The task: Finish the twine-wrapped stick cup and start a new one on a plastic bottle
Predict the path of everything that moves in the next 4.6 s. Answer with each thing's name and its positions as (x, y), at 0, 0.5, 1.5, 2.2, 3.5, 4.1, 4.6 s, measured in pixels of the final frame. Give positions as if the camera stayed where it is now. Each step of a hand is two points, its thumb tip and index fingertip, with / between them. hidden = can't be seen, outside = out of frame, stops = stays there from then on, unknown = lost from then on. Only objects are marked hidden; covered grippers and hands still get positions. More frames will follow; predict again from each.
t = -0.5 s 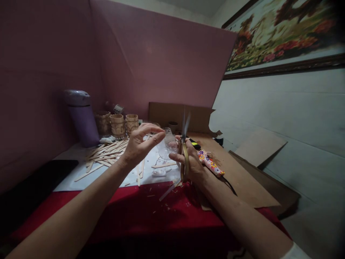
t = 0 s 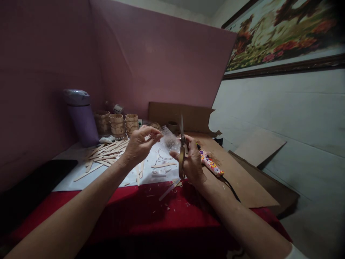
clear ribbed plastic bottle section: (170, 141) (171, 141) (169, 139) (166, 138) (165, 142) (164, 142) (163, 144)
left hand: (164, 135)/(163, 138) (165, 134)/(162, 139) (158, 131)/(156, 136) (155, 130)/(153, 133) (158, 130)/(155, 135) (146, 129)/(146, 132) (155, 129)/(153, 135)

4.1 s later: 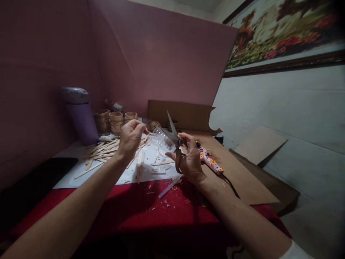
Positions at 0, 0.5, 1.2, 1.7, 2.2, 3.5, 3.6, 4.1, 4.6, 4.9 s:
clear ribbed plastic bottle section: (163, 140) (163, 142) (163, 139) (172, 136) (157, 131) (150, 135) (150, 135) (152, 135) (148, 127) (146, 125)
gold-handled scissors: (178, 144) (176, 145) (178, 143) (186, 140) (182, 141) (175, 143) (175, 144) (176, 143) (179, 141) (174, 140)
left hand: (145, 126)/(145, 130) (154, 127)/(152, 132) (148, 125)/(150, 132) (164, 129)/(156, 133) (161, 130)/(159, 127) (151, 130)/(157, 132) (151, 130)/(157, 132) (151, 130)/(157, 133) (147, 124)/(150, 126) (145, 121)/(146, 125)
right hand: (166, 152)/(178, 135) (165, 152)/(177, 137) (165, 151)/(178, 136) (170, 146)/(186, 134) (169, 148)/(177, 136) (164, 151)/(172, 140) (164, 151)/(172, 140) (164, 150)/(170, 144) (168, 145)/(176, 141) (168, 150)/(175, 143)

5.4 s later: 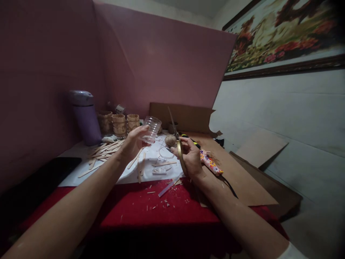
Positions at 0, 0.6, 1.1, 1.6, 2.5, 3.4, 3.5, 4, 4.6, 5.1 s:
clear ribbed plastic bottle section: (151, 129) (165, 136) (169, 137) (169, 137) (165, 141) (164, 144) stops
left hand: (150, 127)/(151, 129) (168, 145)/(163, 131) (174, 135)/(169, 131) (168, 131)/(163, 123) (169, 127)/(166, 130) (165, 130)/(163, 132) (166, 130)/(162, 133) (166, 131)/(160, 132) stops

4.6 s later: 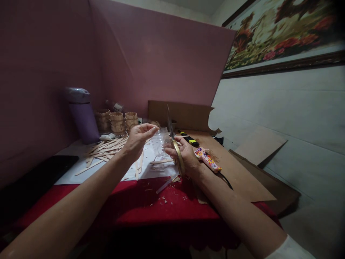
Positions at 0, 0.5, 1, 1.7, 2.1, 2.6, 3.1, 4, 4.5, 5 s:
clear ribbed plastic bottle section: (161, 142) (161, 142) (162, 142) (166, 135) (164, 133) (153, 126) (163, 136) (165, 139) (165, 140) (144, 123)
gold-handled scissors: (174, 140) (174, 140) (174, 140) (177, 136) (177, 139) (181, 137) (179, 137) (184, 137) (183, 137) (176, 139)
left hand: (162, 128)/(158, 129) (161, 128)/(158, 128) (161, 130)/(159, 130) (163, 132)/(159, 127) (172, 143)/(163, 124) (165, 134)/(149, 112) (165, 140)/(162, 128) (162, 143)/(168, 128) (162, 144)/(170, 131) (149, 129)/(142, 111)
right hand: (165, 150)/(171, 139) (166, 150)/(171, 139) (166, 149)/(171, 139) (166, 149)/(178, 134) (165, 149)/(179, 133) (166, 150)/(180, 135) (167, 147)/(177, 137) (173, 144)/(179, 136) (171, 145)/(179, 138) (165, 144)/(170, 141)

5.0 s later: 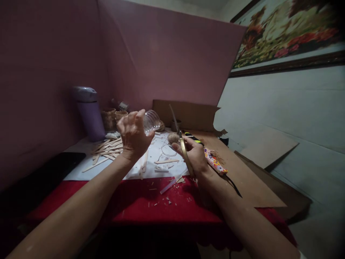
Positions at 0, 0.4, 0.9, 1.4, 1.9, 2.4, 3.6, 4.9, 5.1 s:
clear ribbed plastic bottle section: (149, 122) (140, 117) (141, 119) (141, 119) (141, 117) (141, 119) (144, 118) stops
gold-handled scissors: (181, 139) (171, 143) (171, 144) (171, 144) (171, 146) (171, 144) (175, 143) (171, 147) (170, 147)
left hand: (154, 128)/(147, 111) (140, 125)/(140, 106) (140, 125)/(142, 107) (139, 126)/(143, 107) (140, 125)/(141, 106) (139, 127)/(142, 109) (147, 125)/(140, 109) stops
right hand: (171, 144)/(175, 140) (166, 152)/(174, 143) (170, 152)/(175, 145) (178, 152)/(176, 144) (173, 153)/(175, 148) (165, 153)/(175, 145) (165, 151)/(175, 146) (165, 154)/(174, 148) (160, 158)/(169, 155)

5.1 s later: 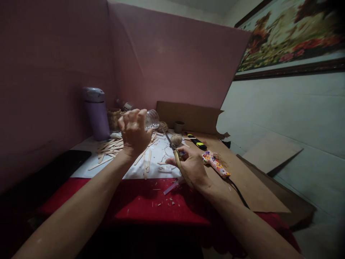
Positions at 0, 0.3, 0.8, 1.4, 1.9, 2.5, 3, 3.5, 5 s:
clear ribbed plastic bottle section: (150, 120) (151, 122) (148, 122) (142, 118) (160, 132) (167, 136) (168, 138) (167, 139) (168, 143)
gold-handled scissors: (174, 149) (174, 151) (174, 145) (162, 146) (159, 150) stops
left hand: (151, 127)/(148, 112) (152, 129)/(149, 114) (151, 128)/(145, 113) (152, 123)/(137, 106) (164, 134)/(157, 110) (166, 130)/(165, 133) (162, 128)/(162, 132) (161, 126)/(162, 131) (165, 130)/(165, 134)
right hand: (164, 159)/(173, 156) (165, 155)/(171, 156) (168, 153)/(174, 150) (160, 153)/(160, 153) (158, 139)/(165, 120) (159, 144)/(169, 132) (160, 147)/(168, 134) (162, 147)/(169, 137) (161, 147)/(168, 140)

